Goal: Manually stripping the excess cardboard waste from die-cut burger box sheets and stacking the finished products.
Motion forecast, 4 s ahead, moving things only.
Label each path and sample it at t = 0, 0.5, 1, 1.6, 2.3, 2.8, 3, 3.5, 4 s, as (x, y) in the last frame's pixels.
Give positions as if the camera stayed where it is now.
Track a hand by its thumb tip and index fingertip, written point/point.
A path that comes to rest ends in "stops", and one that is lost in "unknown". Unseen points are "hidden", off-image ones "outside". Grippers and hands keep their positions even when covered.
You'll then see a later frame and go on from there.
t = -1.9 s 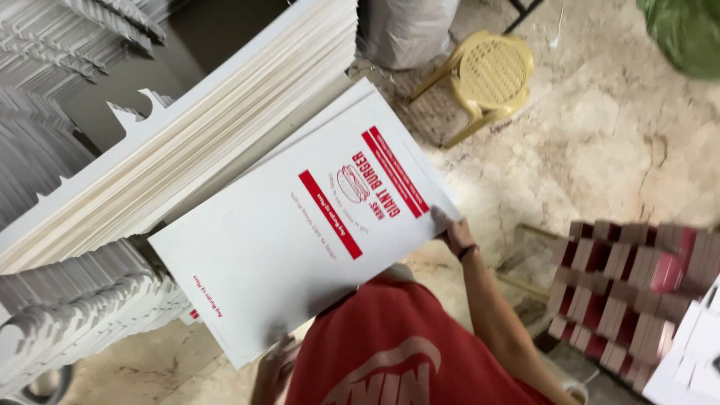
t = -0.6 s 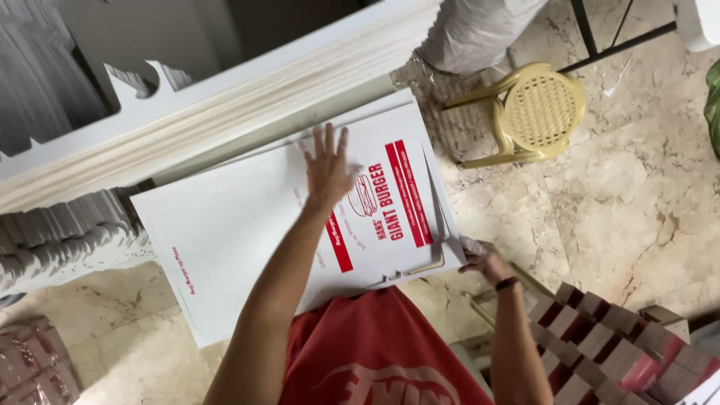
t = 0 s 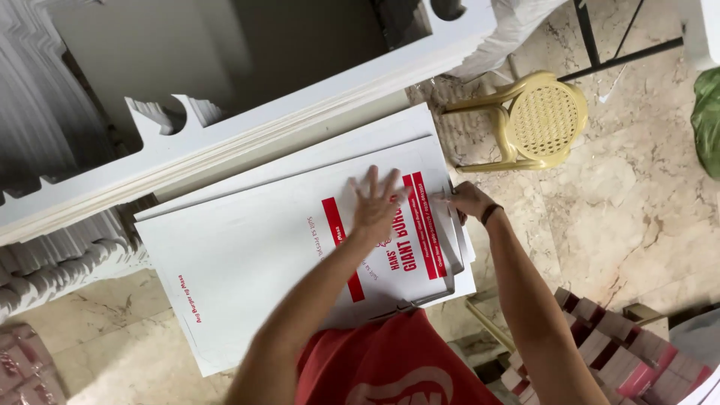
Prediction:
printed burger box sheets: (306, 250) (304, 248) (314, 252) (315, 253) (326, 246) (322, 253) (325, 247) (337, 250) (333, 249)
left hand: (386, 224)/(401, 189) (387, 217)/(410, 190) (381, 216)/(404, 195) (387, 216)/(406, 192) (270, 211)/(255, 180) (332, 327)/(364, 300) (338, 323)/(370, 297) (357, 302)/(385, 269) (365, 281)/(382, 274)
right hand: (435, 200)/(448, 212) (435, 160)/(440, 178) (395, 174)/(425, 183) (442, 162)/(448, 149) (367, 304)/(375, 296) (356, 316)/(361, 306) (359, 307)/(363, 303) (369, 308)/(364, 317) (374, 319)/(364, 338)

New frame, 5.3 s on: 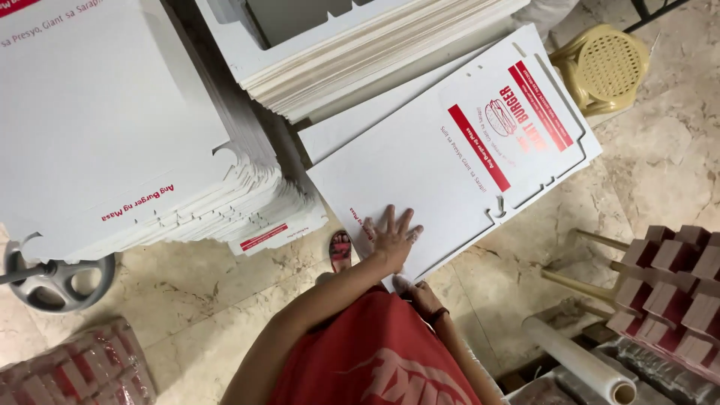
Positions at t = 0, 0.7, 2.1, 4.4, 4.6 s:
printed burger box sheets: (456, 158) (453, 163) (453, 158) (538, 336) (539, 312)
left hand: (391, 263)/(418, 229) (393, 263)/(422, 227) (388, 251)/(422, 231) (435, 142)/(443, 132) (385, 144)/(387, 125)
right hand: (404, 284)/(403, 292) (396, 295)/(390, 293) (394, 283)/(387, 285) unknown

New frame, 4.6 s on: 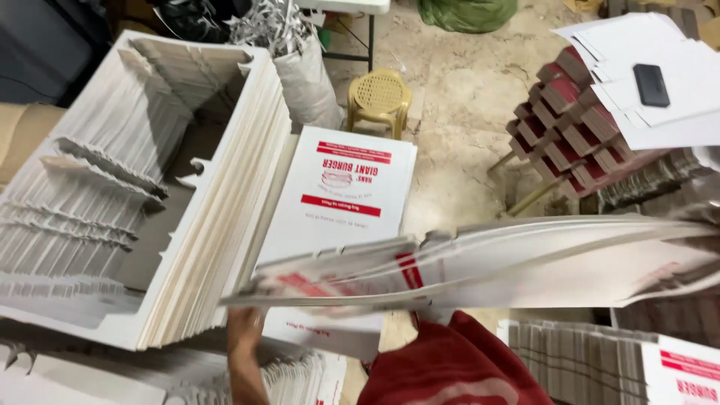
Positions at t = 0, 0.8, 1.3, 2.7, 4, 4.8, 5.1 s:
printed burger box sheets: (472, 270) (360, 223) (355, 234) (373, 230) (346, 232) (338, 235) (344, 227)
left hand: (275, 289)/(268, 276) (285, 306)/(250, 320) (325, 341)/(318, 358) (354, 363)/(352, 361) (422, 175)/(401, 160) (414, 179)/(397, 162) (402, 174)/(396, 150)
right hand: (665, 204)/(637, 196) (377, 138)/(368, 123) (442, 177)/(448, 187) (454, 166)/(463, 170) (429, 167)/(434, 166) (430, 158)/(443, 172) (425, 177)/(440, 194)

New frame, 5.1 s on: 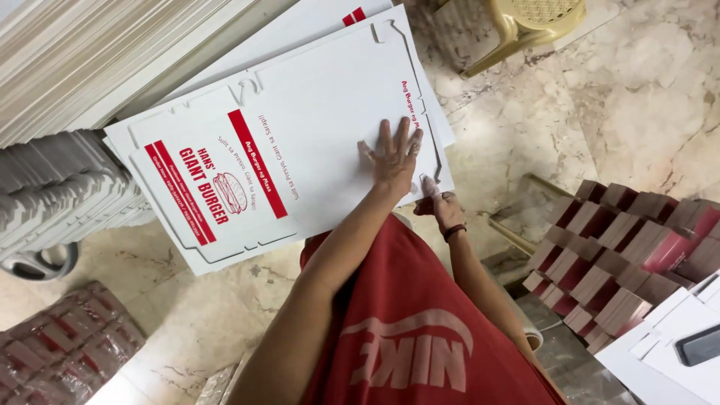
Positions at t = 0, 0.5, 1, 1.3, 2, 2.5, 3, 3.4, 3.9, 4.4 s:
printed burger box sheets: (287, 146) (309, 140) (297, 141) (290, 146) (298, 136) (307, 133) (291, 153) (287, 151) (311, 148) (311, 151)
white cardboard waste frame: hidden hidden hidden hidden hidden hidden (320, 230) (327, 226) (338, 228) (335, 231)
left hand: (404, 152)/(423, 127) (418, 141)/(420, 117) (354, 180)/(357, 144) (281, 214)/(303, 169) (302, 199)/(317, 156) (299, 199)/(297, 166) (188, 240)/(174, 238) (200, 244)/(195, 244) (199, 253)/(197, 247) (188, 247)/(188, 246)
right hand: (423, 176)/(416, 202) (423, 172)/(430, 191) (436, 177)/(424, 188) (316, 214)/(324, 219) (325, 210)/(317, 227) (342, 208)/(338, 214) (456, 155)/(486, 150) (453, 151)/(453, 136) (420, 90)/(442, 90) (441, 80)/(454, 84)

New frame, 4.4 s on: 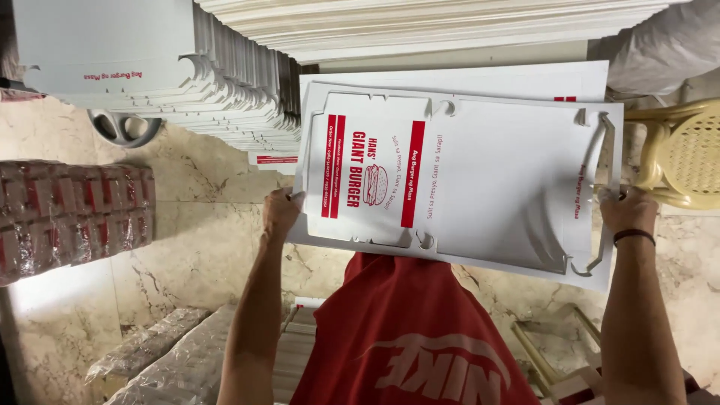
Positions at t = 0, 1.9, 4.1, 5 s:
printed burger box sheets: (450, 178) (466, 169) stops
white cardboard waste frame: (433, 255) hidden outside (492, 53)

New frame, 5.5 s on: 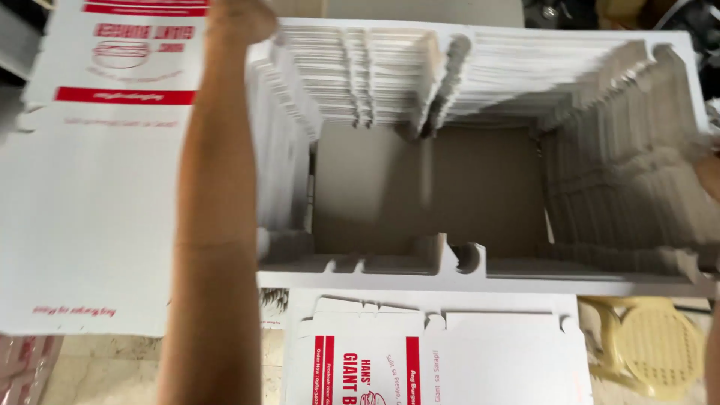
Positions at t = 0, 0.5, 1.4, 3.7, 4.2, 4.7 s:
printed burger box sheets: (439, 366) (439, 366) (439, 366) outside (26, 350) (122, 151)
white cardboard waste frame: (461, 277) (471, 268) (471, 281) outside stops
left hand: (283, 42)/(265, 27) (285, 33)/outside (300, 238)/(324, 217) outside outside outside

